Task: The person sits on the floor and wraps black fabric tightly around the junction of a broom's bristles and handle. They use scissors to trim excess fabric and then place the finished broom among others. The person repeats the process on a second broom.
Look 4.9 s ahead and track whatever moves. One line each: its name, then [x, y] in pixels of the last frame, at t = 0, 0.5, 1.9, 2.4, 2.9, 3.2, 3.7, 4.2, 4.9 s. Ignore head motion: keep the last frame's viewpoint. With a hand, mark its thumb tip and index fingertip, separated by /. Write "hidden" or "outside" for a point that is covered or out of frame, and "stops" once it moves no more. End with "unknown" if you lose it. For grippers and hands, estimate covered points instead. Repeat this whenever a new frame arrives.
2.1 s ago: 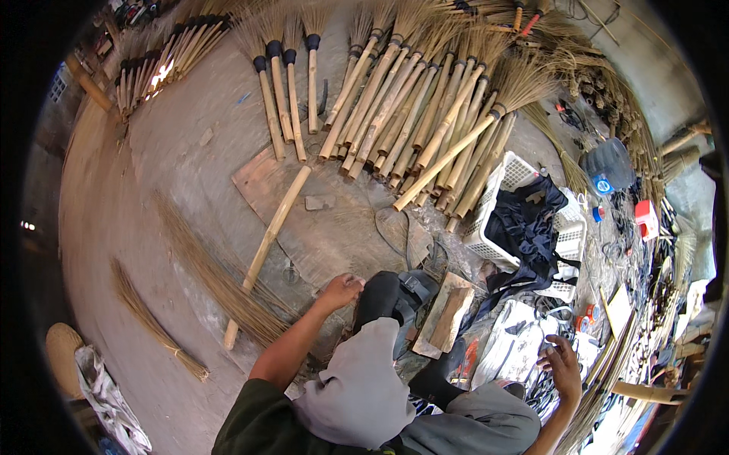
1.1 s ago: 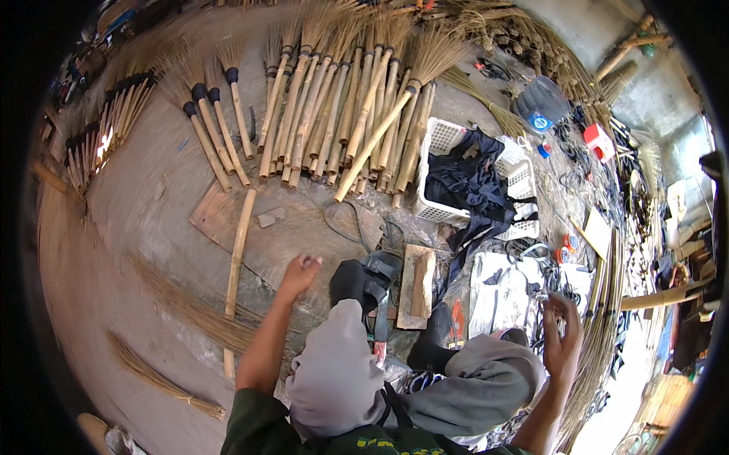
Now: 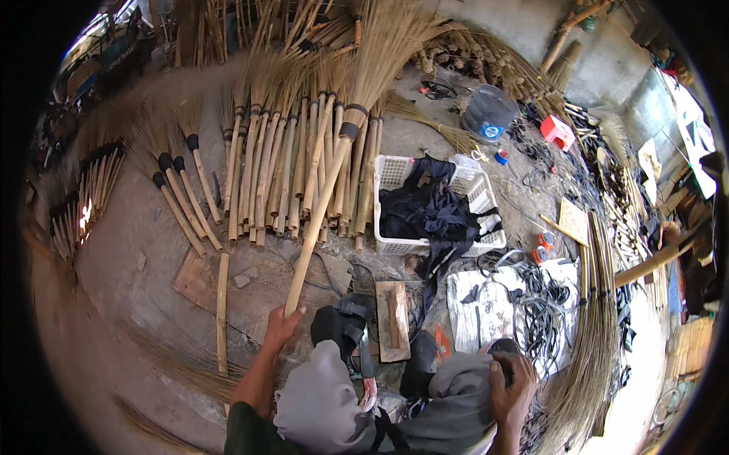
straw broom with bamboo handle: [343, 148] [328, 188] [420, 300] [460, 317] stops
short black fabric strip: hidden hidden [441, 317] [450, 338] [456, 342] [463, 330] [463, 339] [479, 317] [443, 309]
left hand: [302, 307]/[297, 313] [262, 306]/[252, 309] [368, 319]/[357, 312] [445, 344]/[459, 327] [456, 353]/[451, 356] [463, 330]/[463, 316] [458, 344]/[458, 335] [471, 321]/[470, 314] [431, 301]/[429, 293]
right hand: [495, 367]/[500, 358] [487, 377]/[491, 368] [436, 322]/[440, 326] [461, 356]/[462, 348] [495, 344]/[497, 337] [483, 341]/[475, 340] [483, 326]/[470, 322] [512, 310]/[492, 302] [509, 360]/[504, 353]

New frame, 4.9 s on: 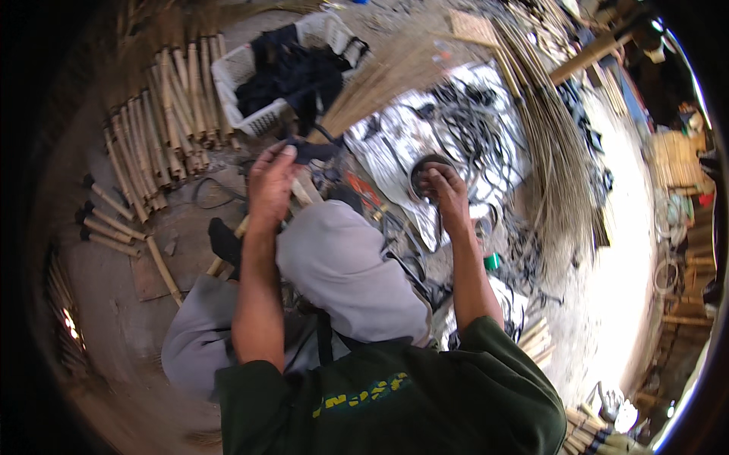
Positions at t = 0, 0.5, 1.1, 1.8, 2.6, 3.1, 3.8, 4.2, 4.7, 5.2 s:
short black fabric strip: [311, 150] [292, 141] [290, 152] [242, 164] [292, 163] [322, 161] [337, 178] [337, 186] [336, 190] [338, 196]
black-handled scissors: hidden hidden hidden hidden [425, 255] [369, 198] stops
left hand: [289, 149]/[288, 144] [251, 127]/[249, 118] [253, 140]/[252, 127] [168, 150]/[167, 138] [283, 145]/[286, 130] [317, 146]/[322, 133] [343, 168]/[348, 172] [344, 169]/[342, 179] [345, 174]/[342, 183] [351, 180]/[344, 191]
right hand: [432, 175]/[426, 170] [405, 274]/[409, 266] [423, 271]/[430, 260] [381, 270]/[395, 263] [414, 262]/[416, 269] [360, 209]/[364, 206] [380, 206]/[370, 223] [368, 212]/[372, 220] [371, 212]/[376, 222] [369, 213]/[369, 212]

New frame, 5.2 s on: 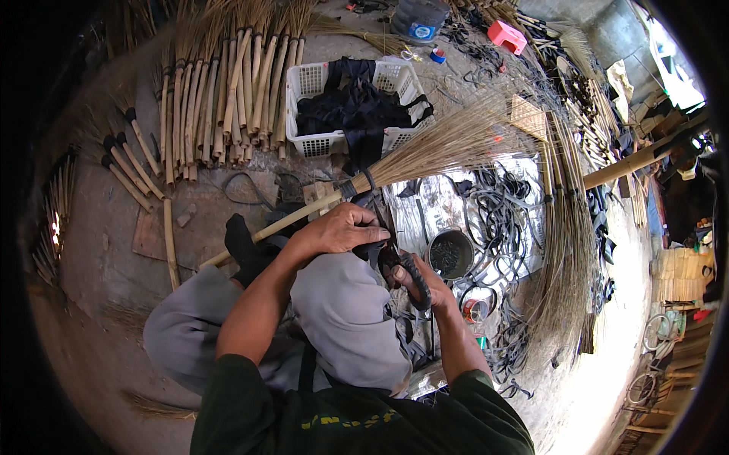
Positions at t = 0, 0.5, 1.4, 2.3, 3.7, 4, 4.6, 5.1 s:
short black fabric strip: [368, 246] [375, 249] [319, 139] [394, 137] [368, 229] hidden hidden hidden
long black fabric strip: [364, 146] [364, 146] [364, 146] [364, 146] [360, 166] [350, 117] [378, 191] [355, 294]
black-handled scissors: [398, 256] [397, 254] [407, 313] hidden hidden hidden hidden hidden
left hand: [385, 236]/[374, 243] [387, 243]/[377, 246] [306, 95]/[315, 102] [370, 189]/[364, 165] [354, 165]/[351, 172] [344, 79]/[339, 94] [345, 244]/[332, 223] [355, 404]/[372, 381]
right hand: [392, 271]/[388, 268] [391, 270]/[387, 264] [404, 318]/[414, 311] [409, 104]/[401, 118] [370, 205]/[368, 203] [400, 169]/[398, 170] [360, 256]/[359, 233] [366, 387]/[348, 363]

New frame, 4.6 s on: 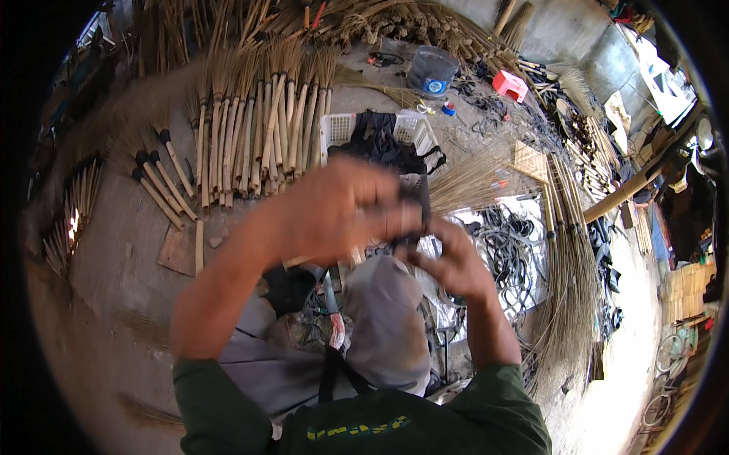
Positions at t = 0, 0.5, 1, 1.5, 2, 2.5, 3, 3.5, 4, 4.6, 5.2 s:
long black fabric strip: [412, 210] [402, 296] [398, 299] [395, 302] [403, 322] [480, 271] [521, 167] [537, 221] [456, 310] [364, 318] [339, 345]
left hand: [402, 229]/[389, 221] [392, 376]/[406, 356] [344, 288]/[342, 279] [368, 272]/[375, 258] [375, 248]/[381, 254] [395, 258]/[412, 232] [440, 259]/[435, 235] [401, 285]/[402, 278] [354, 362]/[355, 350] [270, 411]/[260, 404] [263, 393]/[260, 383]
right hand: [400, 255]/[400, 239] [396, 373]/[382, 353] [383, 390]/[394, 386] [394, 427]/[386, 429] [448, 424]/[427, 426] [673, 228]/[652, 162] [617, 89]/[623, 58] [691, 150]/[693, 131] [672, 175]/[662, 157] [462, 237]/[459, 250] [445, 280]/[451, 284]

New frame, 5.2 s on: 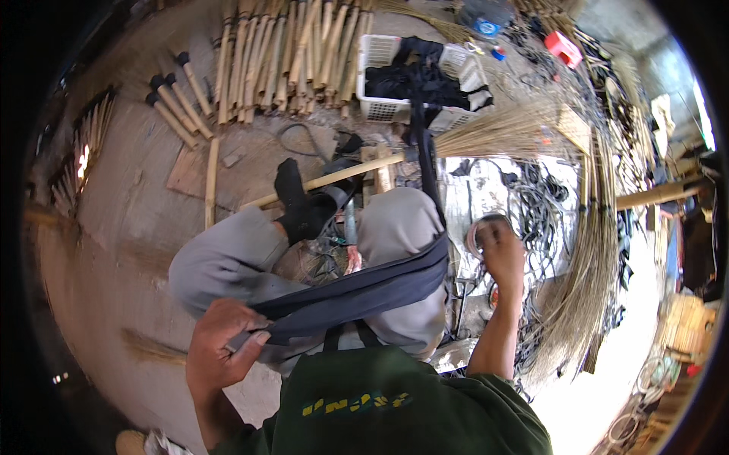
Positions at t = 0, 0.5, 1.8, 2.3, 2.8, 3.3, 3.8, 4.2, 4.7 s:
long black fabric strip: [364, 291] [292, 310] [285, 229] [216, 169] [145, 91] [189, 165] [170, 125] [148, 127] [154, 107]
left hand: [265, 340]/[261, 328] [274, 333]/[274, 322] [246, 190]/[241, 184] unknown
right hand: [484, 228]/[488, 234] [299, 294]/[292, 275] [335, 247]/[327, 239] [378, 168]/[370, 166] [329, 92]/[333, 80] [208, 128]/[206, 104] [229, 149]/[245, 143] [245, 185]/[257, 174] [279, 128]/[292, 112]

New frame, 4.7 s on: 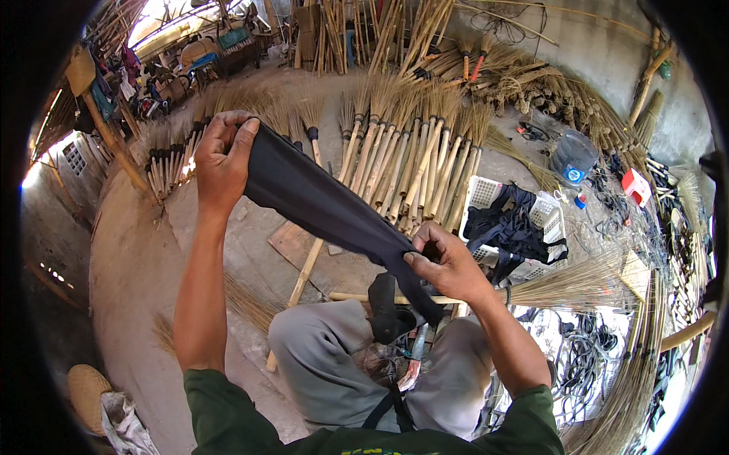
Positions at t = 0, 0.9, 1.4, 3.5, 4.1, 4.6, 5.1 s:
long black fabric strip: [325, 205] [319, 228] [438, 342] [426, 345] [422, 336] [415, 329] [414, 324]
left hand: [253, 124]/[250, 120] [219, 143]/[218, 137] [343, 299]/[341, 297] [359, 306]/[357, 305] [362, 303]/[359, 302] stops
right hand: [408, 261]/[420, 252] [421, 265]/[424, 276] [546, 332]/[558, 339] [500, 346]/[506, 339] [454, 340]/[460, 317] [437, 331]/[443, 324] [444, 327]/[453, 324]

